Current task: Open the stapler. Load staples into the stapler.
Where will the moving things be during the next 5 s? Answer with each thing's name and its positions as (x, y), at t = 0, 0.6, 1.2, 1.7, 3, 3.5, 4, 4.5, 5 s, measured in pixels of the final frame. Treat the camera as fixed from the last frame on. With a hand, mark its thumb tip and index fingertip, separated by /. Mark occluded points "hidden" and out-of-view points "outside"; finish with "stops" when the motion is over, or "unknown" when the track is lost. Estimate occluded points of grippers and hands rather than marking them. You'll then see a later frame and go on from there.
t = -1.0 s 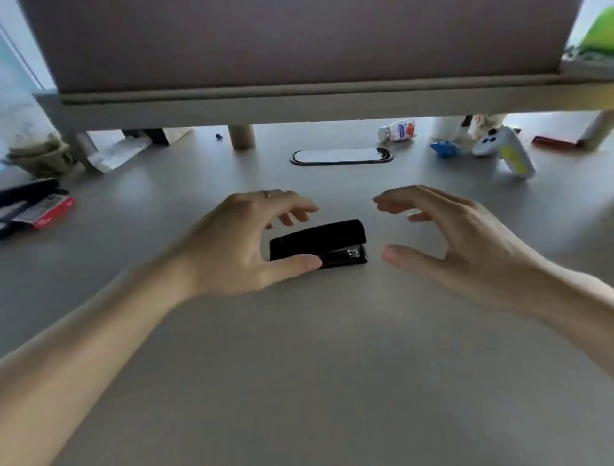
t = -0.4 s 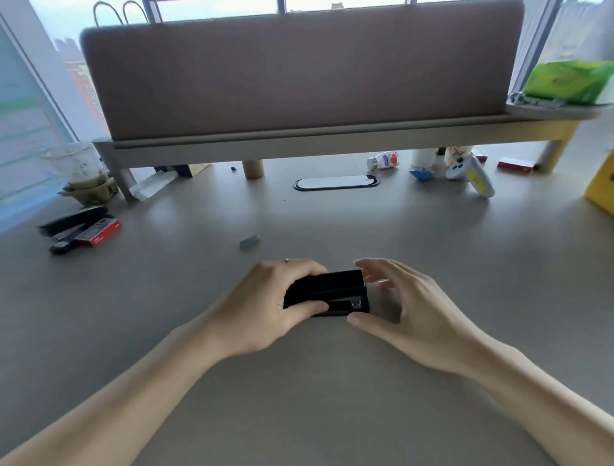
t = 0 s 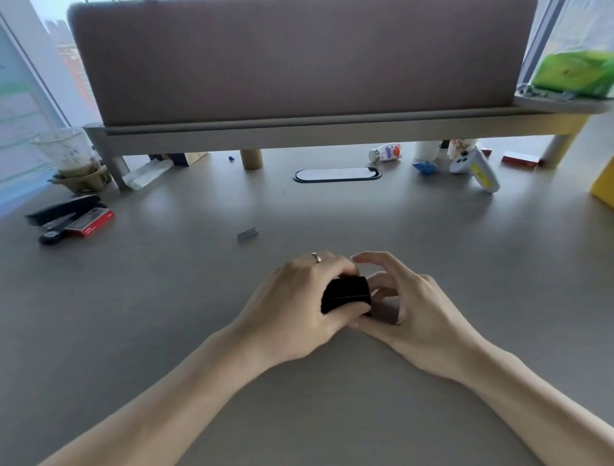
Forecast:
black stapler: (336, 296) (304, 305) (295, 308) (295, 310) (299, 310) (299, 310) (299, 310) (323, 312) (325, 311)
strip of silver staples: (248, 234) (248, 234) (248, 234) (252, 231) (312, 259) (313, 260) (328, 262) (336, 296) (336, 297)
left hand: (366, 307)/(358, 279) (227, 271)/(226, 275) (234, 302)/(236, 303) (250, 234)/(251, 224) (312, 253)/(305, 252) (309, 254)/(303, 256) (319, 273)/(315, 267) (319, 296)/(334, 294) (319, 298)/(332, 296)
right hand: (351, 319)/(349, 265) (348, 319)/(349, 262) (349, 322)/(349, 267) (350, 319)/(347, 269) (320, 264)/(321, 266) (322, 264)/(321, 260) (334, 265)/(333, 259) (354, 314)/(349, 293) (355, 314)/(351, 293)

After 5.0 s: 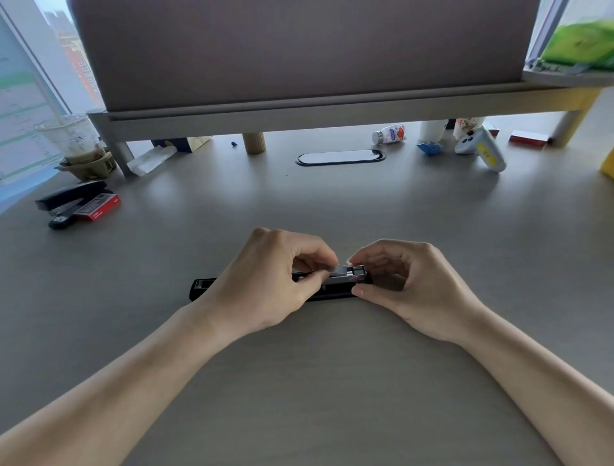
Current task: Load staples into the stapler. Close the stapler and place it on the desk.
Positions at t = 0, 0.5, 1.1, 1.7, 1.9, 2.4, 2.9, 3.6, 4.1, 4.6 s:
black stapler: (328, 287) (327, 285) (329, 285) (306, 283) (307, 281) (319, 272) (341, 273) (350, 273) (324, 270) (296, 256)
left hand: (322, 273)/(335, 271) (326, 283)/(333, 275) (329, 285)/(323, 280) (265, 303)/(272, 281) (258, 292)/(272, 276) (324, 270)/(328, 237) (345, 222)/(313, 267) (356, 224)/(326, 272) (319, 282)/(304, 260) (291, 269)/(270, 251)
right hand: (357, 289)/(353, 269) (356, 289)/(352, 269) (357, 290)/(354, 271) (356, 290)/(352, 273) (354, 291)/(353, 278) (353, 292)/(351, 272) (351, 293)/(358, 228) (353, 292)/(357, 231) (347, 291)/(355, 238) (323, 282)/(341, 253)

